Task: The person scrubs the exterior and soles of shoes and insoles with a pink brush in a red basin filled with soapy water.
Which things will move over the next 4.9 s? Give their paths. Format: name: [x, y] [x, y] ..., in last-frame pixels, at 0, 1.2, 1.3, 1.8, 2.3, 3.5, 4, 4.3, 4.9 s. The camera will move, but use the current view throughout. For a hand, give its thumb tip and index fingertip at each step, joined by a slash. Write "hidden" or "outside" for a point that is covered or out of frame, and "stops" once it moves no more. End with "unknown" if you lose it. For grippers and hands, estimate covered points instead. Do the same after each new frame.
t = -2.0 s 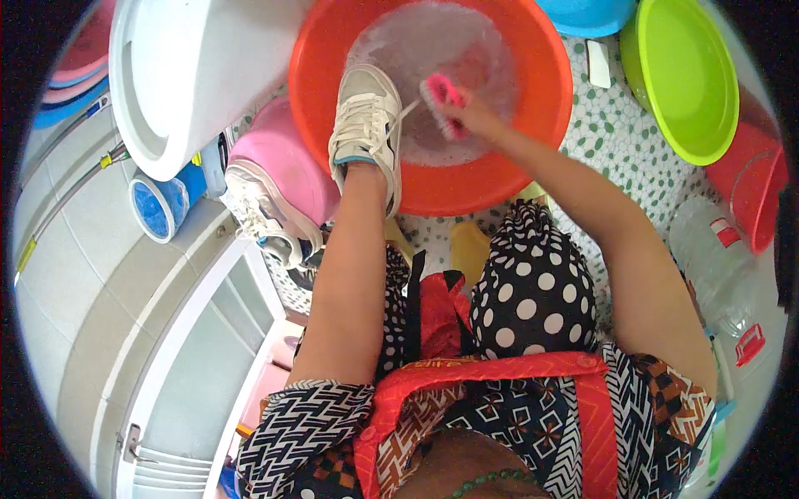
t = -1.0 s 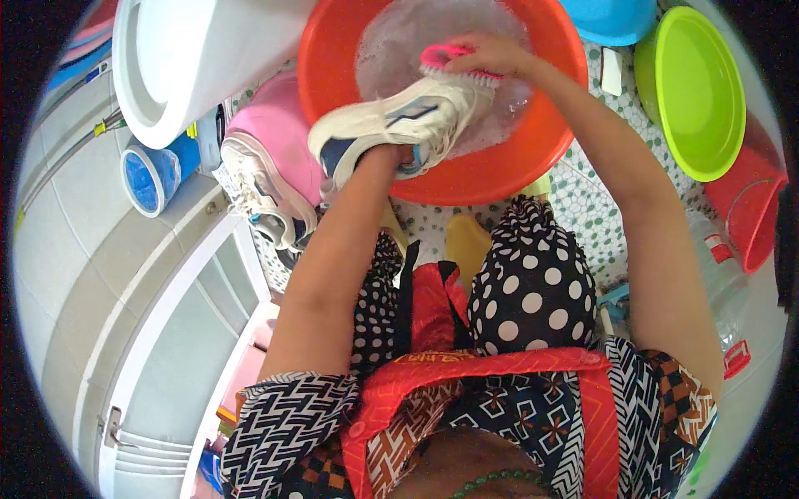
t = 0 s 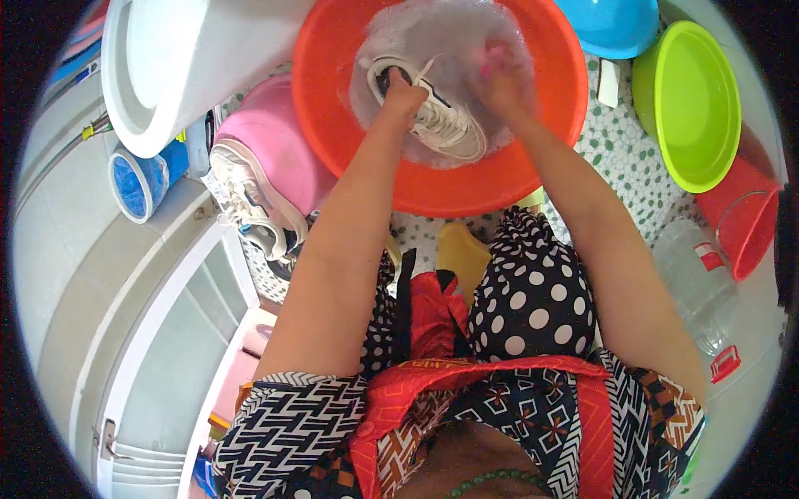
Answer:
white sneaker with navy heel: [431, 115] [422, 108] [408, 115] [397, 118] [406, 126] [402, 115] [369, 105] [407, 98] [418, 100]
pink scrub brush: [493, 60] [378, 30] [394, 28] [437, 121] [389, 94] [469, 120] [464, 78] [499, 72] [485, 51]
left hand: [429, 94]/[396, 74] [408, 117]/[399, 84] [397, 121]/[387, 90] [385, 114]/[372, 96] [396, 108]/[381, 86] [391, 110]/[375, 103] [383, 114]/[368, 99] [393, 114]/[386, 97] [404, 77]/[402, 64]
right hand: [470, 77]/[483, 61] [366, 36]/[375, 31] [397, 36]/[410, 25] [437, 135]/[440, 108] [387, 110]/[395, 88] [461, 124]/[466, 99] [483, 99]/[493, 72] [489, 88]/[500, 55] [474, 57]/[493, 39]

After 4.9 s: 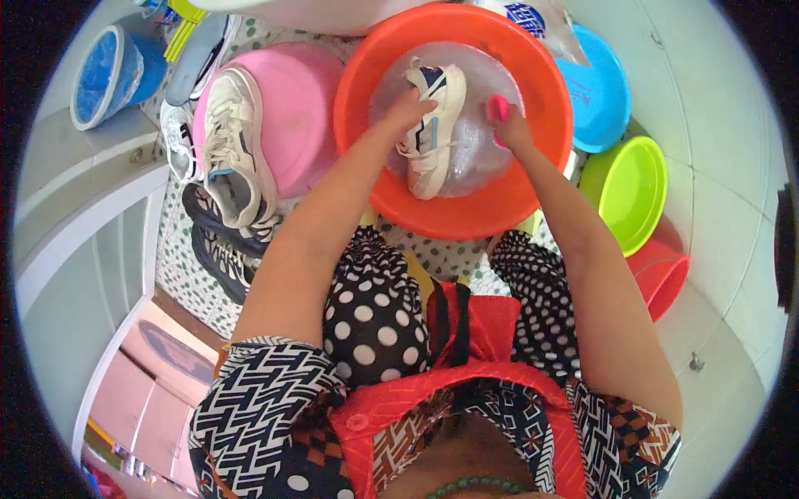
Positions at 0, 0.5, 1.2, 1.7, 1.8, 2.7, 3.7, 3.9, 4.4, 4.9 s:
white sneaker with navy heel: [433, 130] [425, 137] [435, 137] [436, 134] [432, 137] [450, 123] [420, 78] [436, 88] [446, 122] [434, 113]
pink scrub brush: [498, 115] [455, 113] [487, 105] [506, 101] [478, 113] [498, 110] [484, 114] [484, 91] [465, 88] [449, 77]
left hand: [437, 106]/[432, 95] [429, 109]/[421, 100] [433, 113]/[425, 100] [439, 106]/[435, 91] [433, 109]/[428, 93] [469, 157]/[480, 149] [395, 57]/[411, 57] [428, 75]/[436, 68] [447, 116]/[451, 107] [425, 97]/[426, 86]
right hand: [488, 116]/[506, 109] [450, 114]/[456, 108] [424, 60]/[438, 57] [495, 106]/[509, 97] [473, 111]/[480, 99] [484, 104]/[487, 98] [473, 122]/[488, 93] [469, 110]/[493, 72] [445, 84]/[450, 71] [434, 66]/[427, 57]

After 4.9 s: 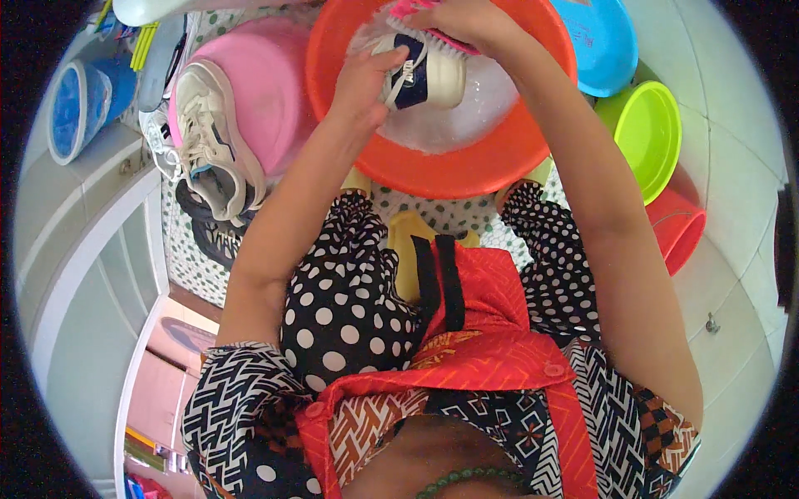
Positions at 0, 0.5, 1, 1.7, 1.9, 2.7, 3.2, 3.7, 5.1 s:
white sneaker with navy heel: [418, 69] [353, 55] [347, 61] [333, 67] [350, 76] [347, 102] [370, 119] [413, 85] [418, 90]
pink scrub brush: [428, 27] [384, 26] [402, 85] [376, 65] [406, 91] [384, 77] [417, 93] [507, 48] [435, 21]
left hand: [405, 52]/[406, 41] [324, 34]/[346, 26] [304, 45]/[322, 35] [302, 60]/[323, 47] [307, 69]/[332, 51] [336, 82]/[348, 69] [351, 117]/[360, 103] [402, 118]/[406, 95] [407, 143]/[423, 115]
right hand: [408, 18]/[400, 10] [367, 44]/[389, 7] [395, 101]/[409, 85] [360, 91]/[378, 66] [396, 107]/[404, 85] [379, 106]/[390, 82] [396, 90]/[396, 93] [487, 57]/[505, 49] [420, 27]/[436, 21]

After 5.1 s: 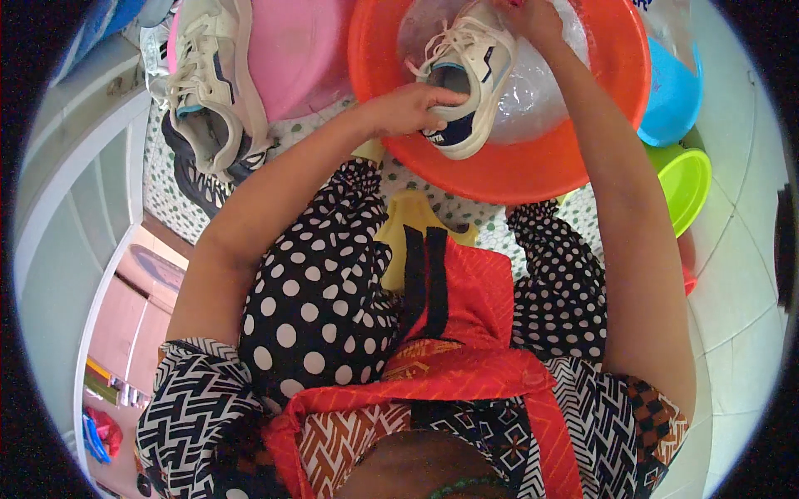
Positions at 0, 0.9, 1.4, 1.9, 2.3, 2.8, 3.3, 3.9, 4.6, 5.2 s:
white sneaker with navy heel: [472, 72] [470, 25] [478, 23] [469, 29] [483, 35] [488, 62] [492, 63] [501, 52] [478, 33] [489, 38]
pink scrub brush: [512, 4] [510, 85] [500, 64] [497, 61] [507, 81] [524, 145] [591, 119] [476, 127] [510, 91] hidden
grey insole: hidden hidden hidden [445, 68] [479, 98] [506, 175] [553, 118] [554, 63] stops
left hand: [442, 128]/[469, 101] [458, 51]/[459, 39] [459, 59]/[449, 42] [457, 52]/[448, 54] [470, 93]/[464, 102] [454, 122]/[455, 100] [453, 98]/[447, 77] [475, 63]/[498, 43] [493, 61]/[504, 56] [509, 72]/[515, 68]
right hand: [493, 4]/[511, 4] [501, 87]/[505, 90] [466, 60]/[495, 59] [467, 67]/[493, 60] [490, 74]/[485, 72] [518, 166]/[507, 140] [572, 121]/[584, 111] [472, 131]/[477, 113] [503, 121]/[507, 104] [491, 87]/[488, 74]

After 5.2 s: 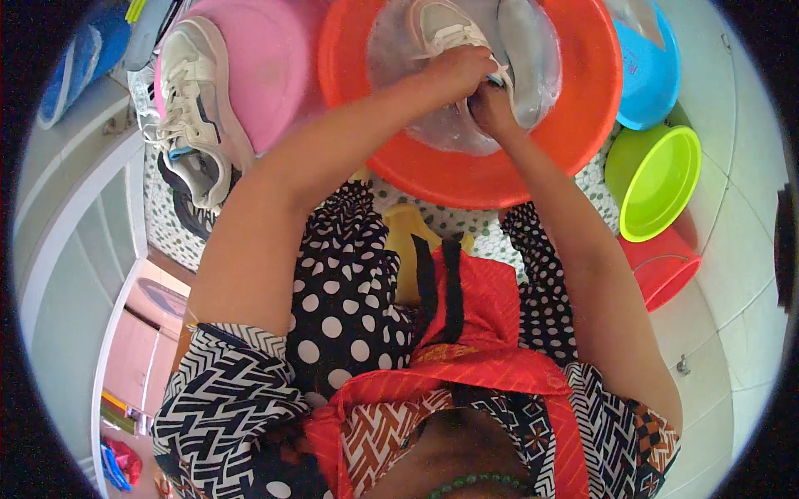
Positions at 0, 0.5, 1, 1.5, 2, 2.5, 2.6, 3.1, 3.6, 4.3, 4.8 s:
white sneaker with navy heel: [457, 45] [455, 46] [456, 51] [449, 52] [452, 47] [450, 52] [450, 47] [486, 48] [470, 53] [446, 50] [451, 49]
pink scrub brush: hidden hidden hidden hidden hidden [467, 66] [469, 113] [473, 115] [475, 114] hidden hidden
left hand: [480, 77]/[486, 72] [425, 43]/[410, 31] [438, 44]/[460, 56] [432, 40]/[457, 54] [427, 63]/[444, 75] [424, 64]/[440, 73] [421, 65]/[431, 69] [441, 52]/[444, 48] [443, 58]/[445, 67] [416, 62]/[433, 72] [423, 57]/[435, 67]
right hand: [466, 94]/[462, 80] [455, 34]/[460, 19] [466, 34]/[452, 32] [442, 31]/[441, 25] [442, 44]/[440, 28] [471, 88]/[449, 76] [464, 96]/[448, 95] [471, 117]/[456, 105] [475, 107]/[458, 106] [454, 74]/[455, 61] [450, 81]/[454, 68]

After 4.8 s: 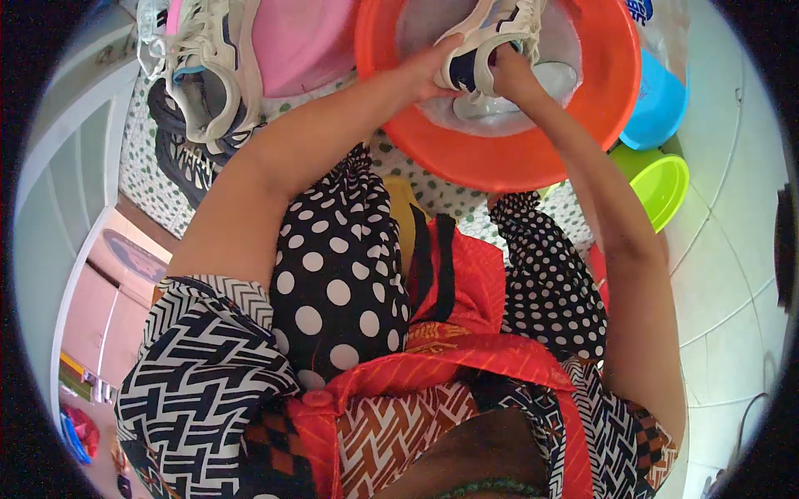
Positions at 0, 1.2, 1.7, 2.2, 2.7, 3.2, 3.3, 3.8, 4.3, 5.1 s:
white sneaker with navy heel: [489, 35] [493, 41] [486, 37] [490, 42] [495, 39] [516, 15] [515, 21] [501, 38] [509, 44] [559, 92]
pink scrub brush: hidden hidden hidden hidden hidden [519, 94] [526, 97] [532, 76] [557, 88] hidden
left hand: [463, 35]/[466, 48] [464, 29]/[470, 39] [454, 29]/[461, 43] [468, 32]/[459, 56] [471, 31]/[470, 40] [474, 22]/outside [476, 34]/outside [493, 24]/[488, 22] [496, 60]/[481, 42] [517, 101]/[564, 68]
right hand: [480, 64]/[485, 53] [510, 20]/[505, 17] [490, 44]/[493, 41] [476, 50]/[470, 46] [494, 40]/[487, 41] [515, 92]/[512, 100] [527, 96]/[523, 104] [529, 76]/[522, 86] [554, 87]/[545, 84] [555, 89]/[541, 71]

